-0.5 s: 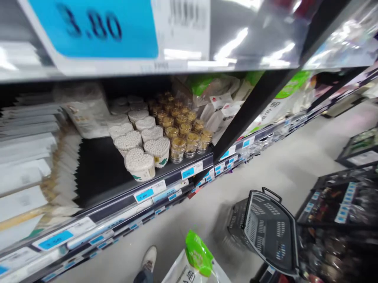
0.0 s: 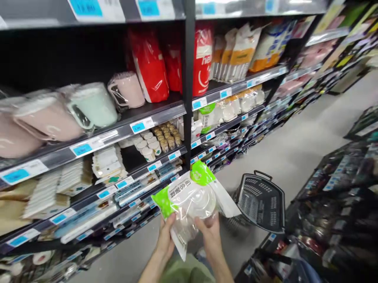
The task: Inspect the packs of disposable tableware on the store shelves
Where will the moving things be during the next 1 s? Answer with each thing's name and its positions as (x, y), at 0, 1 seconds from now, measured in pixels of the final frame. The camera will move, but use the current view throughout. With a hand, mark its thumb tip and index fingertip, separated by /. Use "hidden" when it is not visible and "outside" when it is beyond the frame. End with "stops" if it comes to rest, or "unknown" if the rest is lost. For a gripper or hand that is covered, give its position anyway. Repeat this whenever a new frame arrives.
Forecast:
clear and green pack of disposable plastic cups: (194, 203) (210, 254)
left hand: (174, 213)/(170, 206) (182, 275)/(185, 239)

